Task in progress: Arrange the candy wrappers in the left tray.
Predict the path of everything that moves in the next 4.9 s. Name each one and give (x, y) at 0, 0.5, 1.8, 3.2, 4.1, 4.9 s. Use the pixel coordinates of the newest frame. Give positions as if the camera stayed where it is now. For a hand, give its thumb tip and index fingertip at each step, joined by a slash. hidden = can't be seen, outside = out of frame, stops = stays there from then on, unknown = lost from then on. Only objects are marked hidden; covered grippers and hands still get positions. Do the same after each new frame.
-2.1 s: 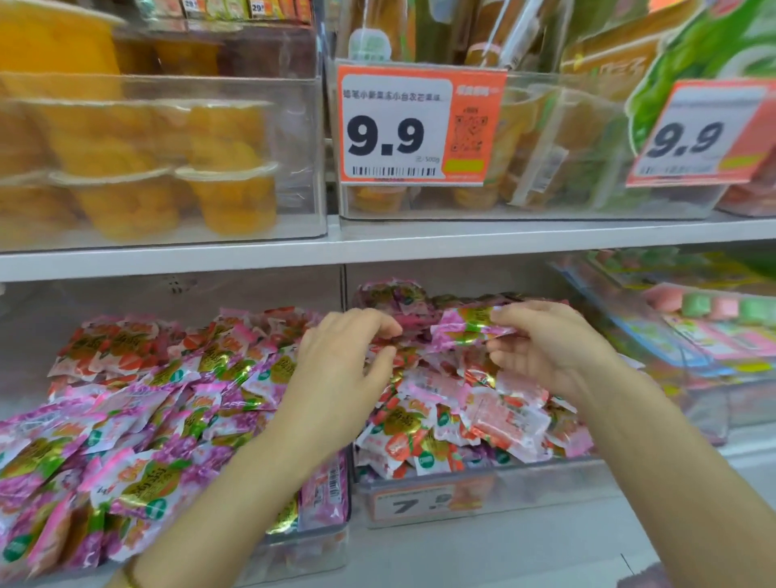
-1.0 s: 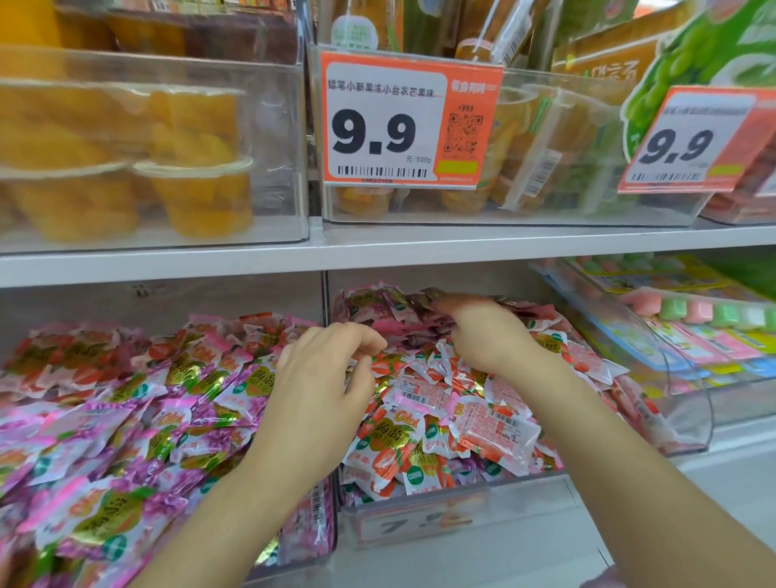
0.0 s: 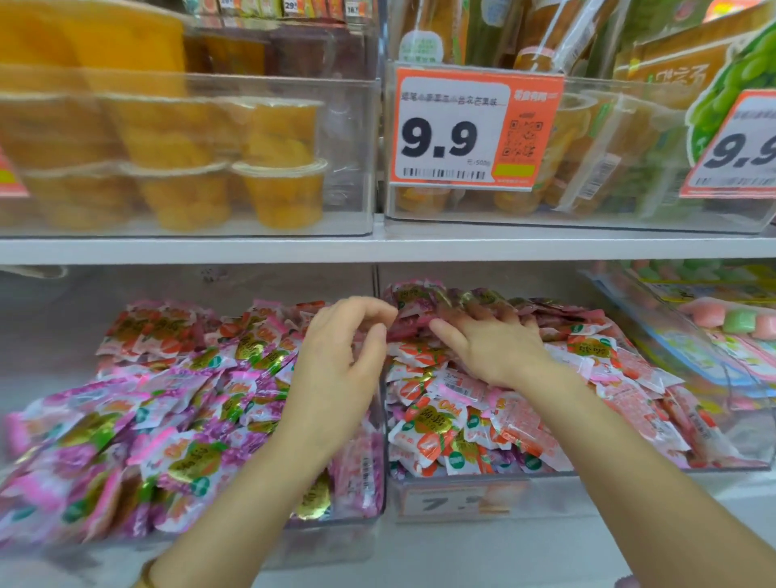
purple candy packet: hidden (292, 383) (313, 389) (574, 311) (521, 292) (507, 297)
purple candy packet: hidden hidden (368, 401) (575, 303) hidden hidden
left hand: (384, 328)/(405, 315) (242, 390)/(265, 379) (319, 371)/(306, 334) (538, 372)/(516, 339) (504, 375)/(495, 330) (518, 380)/(512, 337)
right hand: (433, 322)/(437, 306) (317, 476)/(331, 424) (349, 391)/(363, 364) (577, 293)/(586, 291) (512, 296)/(508, 295) (510, 306)/(510, 279)

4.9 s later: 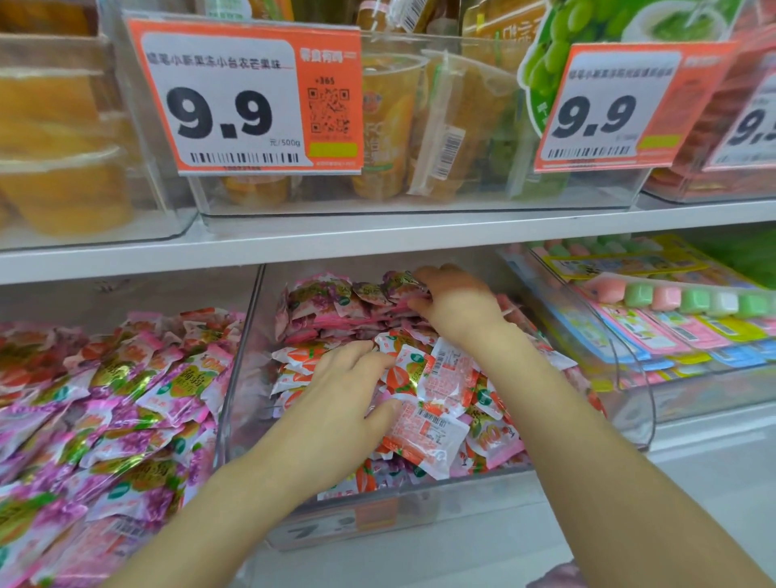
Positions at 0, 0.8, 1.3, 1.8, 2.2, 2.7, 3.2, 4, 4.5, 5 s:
pair of purple candy packets: hidden hidden hidden hidden hidden hidden (186, 356) (312, 386) (479, 371) (480, 330)
left hand: (402, 382)/(401, 334) (431, 378)/(427, 329) (428, 384)/(426, 335) (119, 392)/(156, 362) (235, 374)/(198, 360) (223, 384)/(192, 350) (171, 367)/(153, 335) (279, 350)/(303, 336) (481, 379)/(458, 325) (461, 317)/(454, 305)
right hand: (415, 297)/(418, 267) (435, 301)/(434, 299) (419, 302)/(424, 286) (279, 347)/(248, 310) (251, 358)/(216, 335) (255, 361)/(215, 342) (269, 356)/(192, 314) (347, 378)/(368, 383) (477, 329)/(467, 334) (536, 354)/(488, 289)

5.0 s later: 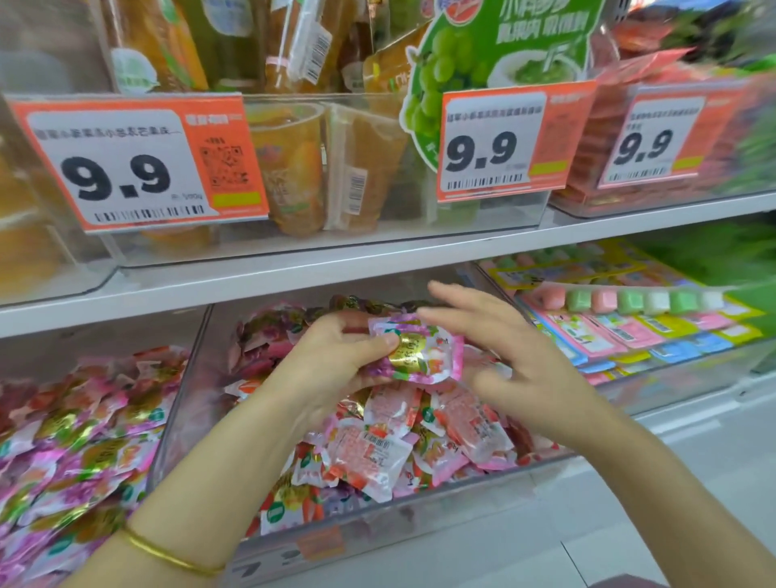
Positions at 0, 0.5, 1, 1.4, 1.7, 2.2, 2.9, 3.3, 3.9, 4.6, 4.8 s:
pair of purple candy packets: (415, 350) (423, 320) (408, 309) hidden hidden hidden hidden hidden hidden hidden hidden
red candy packet: hidden hidden hidden hidden hidden (371, 450) (292, 392) (266, 401) outside outside outside
red candy packet: hidden hidden hidden hidden hidden hidden hidden (319, 356) outside outside outside
left hand: (398, 338)/(396, 326) (395, 314)/(400, 314) (346, 330)/(351, 317) (347, 336)/(351, 322) (318, 342)/(326, 327) (232, 410)/(249, 385) (248, 391)/(237, 373) (200, 395)/(187, 393) outside outside outside
right hand: (465, 370)/(412, 312) (456, 329)/(432, 303) (395, 314)/(402, 296) (390, 313)/(398, 297) (403, 295)/(405, 292) (382, 394)/(377, 338) (319, 481)/(347, 428) (318, 364)/(296, 365) outside outside/(2, 366) outside

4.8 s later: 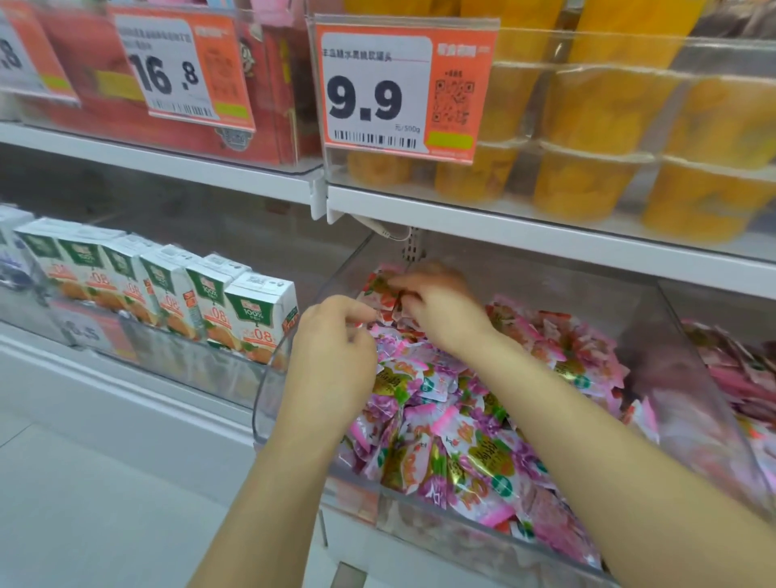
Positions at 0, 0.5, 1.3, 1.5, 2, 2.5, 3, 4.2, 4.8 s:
purple candy packet: hidden hidden (427, 333) (448, 326) (532, 320) outside outside outside outside
purple candy packet: hidden hidden (451, 393) (476, 403) (564, 403) outside outside outside outside
left hand: (354, 324)/(381, 309) (311, 352)/(353, 310) (359, 324)/(377, 304) (382, 325)/(393, 309) (522, 361)/(474, 312) (670, 449)/(662, 366) outside (730, 373)/(730, 341) (726, 369)/(731, 341)
right hand: (406, 297)/(387, 282) (345, 375)/(379, 349) (426, 305)/(458, 331) (447, 307)/(480, 325) (542, 300)/(564, 343) (768, 399)/outside outside (748, 305)/(767, 319) outside/(770, 333)

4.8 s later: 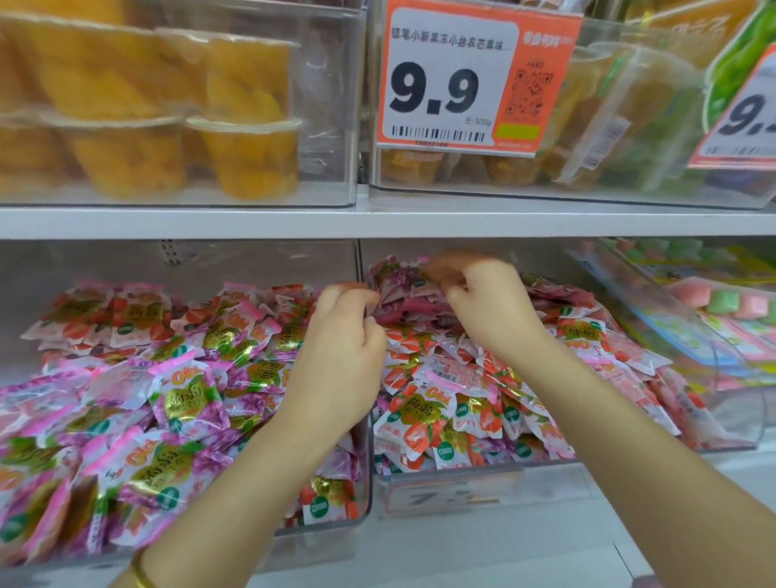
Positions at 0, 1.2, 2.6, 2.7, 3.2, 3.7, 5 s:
pair of red candy packets: hidden hidden (185, 376) (173, 382) (109, 401) (75, 376) (86, 310)
left hand: (366, 303)/(378, 277) (363, 313)/(386, 298) (150, 389)/(138, 328) (138, 387)/(107, 317) (36, 391)/(7, 318) outside outside
right hand: (446, 275)/(422, 260) (474, 413)/(439, 382) (200, 347)/(204, 295) (150, 358)/(153, 350) (47, 392)/(56, 375) (15, 347)/(48, 346) (76, 315)/(62, 273)

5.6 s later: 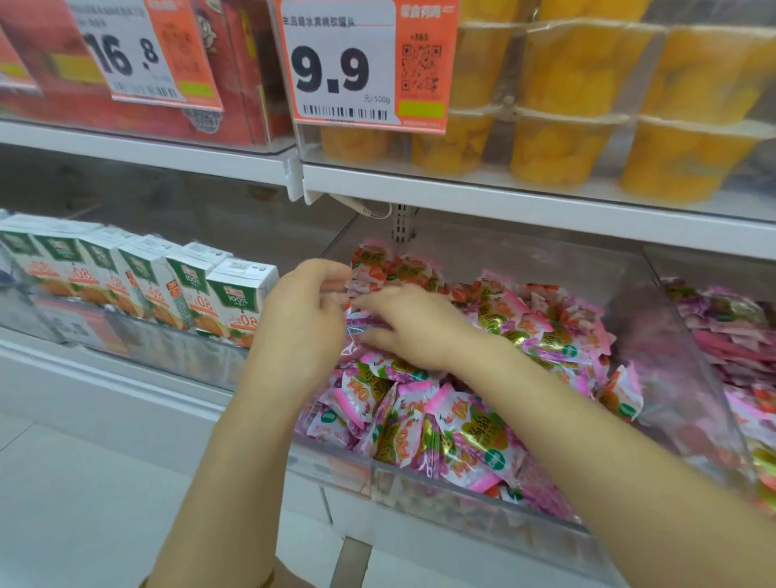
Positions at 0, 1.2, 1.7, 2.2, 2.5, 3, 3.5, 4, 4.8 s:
purple candy packet: hidden (505, 349) (524, 335) (616, 321) (745, 415) outside outside outside outside
purple candy packet: hidden (431, 346) (448, 365) (559, 343) (728, 390) outside outside outside outside
left hand: (322, 297)/(351, 264) (414, 331)/(397, 338) (450, 363)/(440, 337) (563, 306)/(557, 304) (721, 378)/(716, 327) outside outside (720, 332)/outside (726, 361)/outside
right hand: (361, 323)/(354, 308) (519, 322)/(542, 341) (550, 317)/(555, 329) (598, 374)/(618, 346) (767, 425)/(772, 410) outside outside outside (755, 456)/(738, 401)

